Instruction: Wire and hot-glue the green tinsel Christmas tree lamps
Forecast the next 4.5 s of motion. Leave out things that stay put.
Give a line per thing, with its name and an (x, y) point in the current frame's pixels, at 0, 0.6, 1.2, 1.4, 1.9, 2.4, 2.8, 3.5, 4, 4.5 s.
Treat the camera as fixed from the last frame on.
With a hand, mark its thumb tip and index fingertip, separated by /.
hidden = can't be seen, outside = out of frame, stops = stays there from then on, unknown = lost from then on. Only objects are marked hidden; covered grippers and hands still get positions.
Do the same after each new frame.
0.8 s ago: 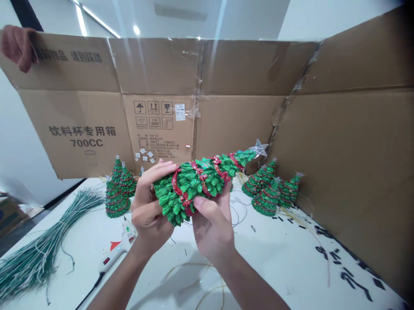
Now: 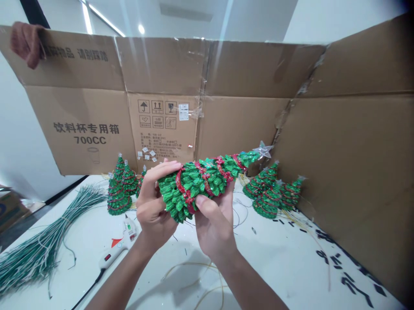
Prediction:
green Christmas tree lamp with red garland and star: (202, 182) (194, 182) (192, 183) (191, 183) (191, 184) (201, 178) (218, 173) (222, 172) (210, 174) (200, 179)
left hand: (190, 193)/(189, 198) (190, 189)/(186, 202) (191, 193)/(183, 207) (192, 195)/(179, 209) (193, 196)/(180, 207) (194, 195)/(196, 187) (185, 194)/(194, 187) (197, 190)/(196, 174) (195, 189)/(194, 189) (202, 203)/(181, 211)
right hand: (196, 192)/(218, 162) (199, 185)/(209, 161) (194, 187)/(206, 164) (193, 186)/(205, 164) (192, 188)/(207, 159) (211, 181)/(219, 157) (220, 185)/(242, 165) (207, 186)/(254, 156) (212, 179)/(219, 155) (203, 184)/(204, 161)

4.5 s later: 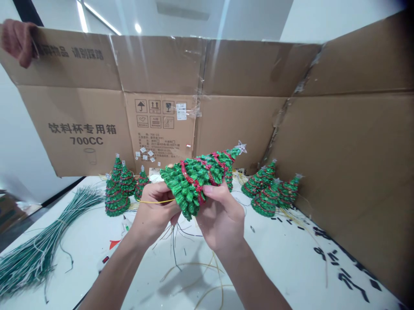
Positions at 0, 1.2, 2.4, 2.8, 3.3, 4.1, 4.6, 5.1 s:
green Christmas tree lamp with red garland and star: (198, 178) (191, 181) (188, 182) (189, 182) (201, 176) (199, 169) (202, 172) (204, 173)
left hand: (200, 203)/(179, 211) (166, 199)/(167, 187) (172, 188)/(170, 212) (175, 189)/(168, 214) (186, 187)/(176, 202) (194, 199)/(176, 159) (186, 200)/(184, 165) (187, 203)/(187, 166)
right hand: (201, 183)/(202, 160) (206, 170)/(198, 170) (194, 183)/(199, 166) (194, 183)/(203, 160) (213, 173)/(223, 156) (224, 155)/(215, 157) (226, 159)/(221, 157) (228, 155)/(217, 156)

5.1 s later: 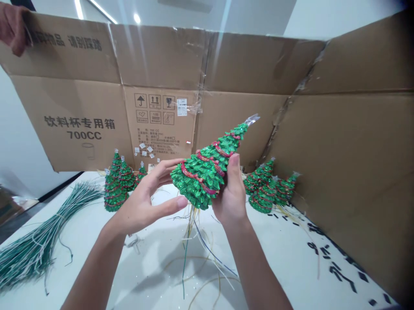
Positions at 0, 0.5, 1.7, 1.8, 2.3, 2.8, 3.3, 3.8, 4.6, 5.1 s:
green Christmas tree lamp with red garland and star: (206, 169) (199, 170) (198, 174) (198, 174) (195, 175) (191, 171) (195, 175) (189, 174) (198, 170) (198, 171)
left hand: (189, 198)/(189, 162) (200, 202)/(182, 158) (180, 197)/(178, 161) (183, 200)/(182, 164) (188, 206)/(185, 164) (197, 211)/(185, 160) (187, 207)/(185, 166) (185, 213)/(183, 166) (194, 207)/(186, 167) (166, 173)/(182, 164)
right hand: (231, 151)/(219, 152) (217, 154)/(218, 154) (210, 162)/(208, 151) (210, 161)/(208, 152) (206, 158)/(205, 156) (211, 158)/(205, 154) (204, 159)/(207, 150) (210, 157)/(207, 150) (213, 156)/(214, 146) (212, 159)/(215, 148)

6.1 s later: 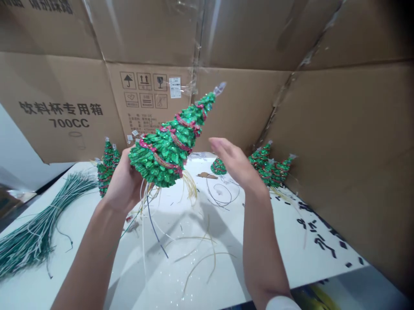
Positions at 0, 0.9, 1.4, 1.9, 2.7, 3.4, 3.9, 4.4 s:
green Christmas tree lamp with red garland and star: (171, 145) (243, 135) (236, 138) (208, 170) (204, 160) (190, 160) (192, 153) (195, 150)
yellow and white LED wire: (214, 251) (214, 251) (196, 256) (174, 156) (185, 146) (173, 150) (140, 120) (153, 115)
left hand: (146, 142)/(161, 144) (202, 275)/(201, 274) (184, 255)/(187, 260) (174, 163)/(167, 171) (174, 167)/(173, 178) (167, 180)/(163, 192) (156, 155)/(153, 160) (176, 161)/(169, 157)
right hand: (210, 142)/(205, 143) (282, 111)/(237, 118) (270, 118)/(228, 117) (214, 138)/(185, 151) (216, 133)/(185, 151) (197, 133)/(182, 140) (199, 125)/(182, 130) (201, 124)/(188, 127)

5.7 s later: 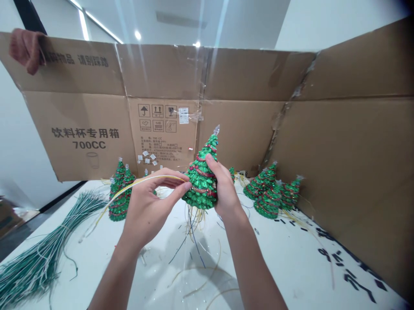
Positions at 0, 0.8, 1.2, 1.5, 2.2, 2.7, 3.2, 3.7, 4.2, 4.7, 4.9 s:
green Christmas tree lamp with red garland and star: (202, 177) (203, 176) (201, 178) (191, 186) (186, 188) (194, 179) (194, 177) (198, 175) (208, 171) (207, 171) (203, 172)
yellow and white LED wire: (135, 183) (166, 220) (145, 184) (139, 168) (148, 146) (188, 128) (182, 127) (212, 145) (211, 166) (199, 181) (197, 188)
left hand: (190, 184)/(190, 184) (189, 186)/(187, 187) (188, 182)/(188, 182) (185, 177)/(185, 180) (182, 172)/(185, 175) (190, 179)/(189, 178) (191, 177)/(193, 179) (189, 186)/(188, 189) (181, 194)/(179, 198) (179, 199)/(176, 197) (190, 182)/(191, 181)
right hand: (205, 154)/(201, 162) (205, 154)/(201, 161) (204, 154)/(197, 165) (192, 162)/(189, 172) (183, 169)/(182, 172) (197, 161)/(195, 164) (198, 159)/(197, 163) (206, 155)/(201, 159) (218, 153)/(215, 157) (216, 153)/(212, 155) (209, 156)/(205, 158)

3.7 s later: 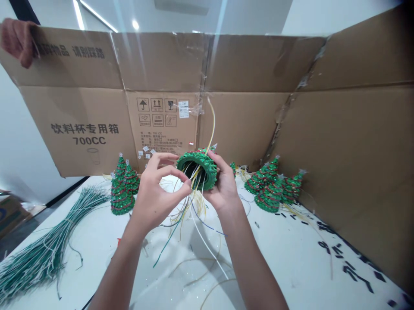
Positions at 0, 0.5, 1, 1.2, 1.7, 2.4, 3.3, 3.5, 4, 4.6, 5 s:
green Christmas tree lamp with red garland and star: (198, 169) (208, 165) (207, 165) (203, 166) (202, 166) (205, 164) (194, 166) (196, 165) (198, 167) stops
yellow and white LED wire: (212, 138) (211, 160) (199, 175) (196, 182) (189, 196) (189, 203) (174, 224) (173, 223) (171, 234) (168, 243) (168, 245)
left hand: (188, 180)/(188, 183) (180, 188)/(179, 192) (179, 194)/(175, 192) (189, 176)/(190, 175) (193, 175)/(196, 177) (191, 180)/(192, 182) (186, 174)/(191, 180) (187, 175)/(190, 181) (191, 179)/(199, 183) (189, 178)/(195, 184) (191, 180)/(197, 187)
right hand: (206, 149)/(201, 153) (218, 147)/(215, 150) (216, 147)/(212, 149) (208, 150)/(205, 152) (205, 153)/(206, 153) (207, 154)/(210, 151) (204, 158)/(197, 144) (204, 162)/(200, 145) (203, 164)/(202, 148) (204, 163)/(203, 143) (206, 167)/(205, 146)

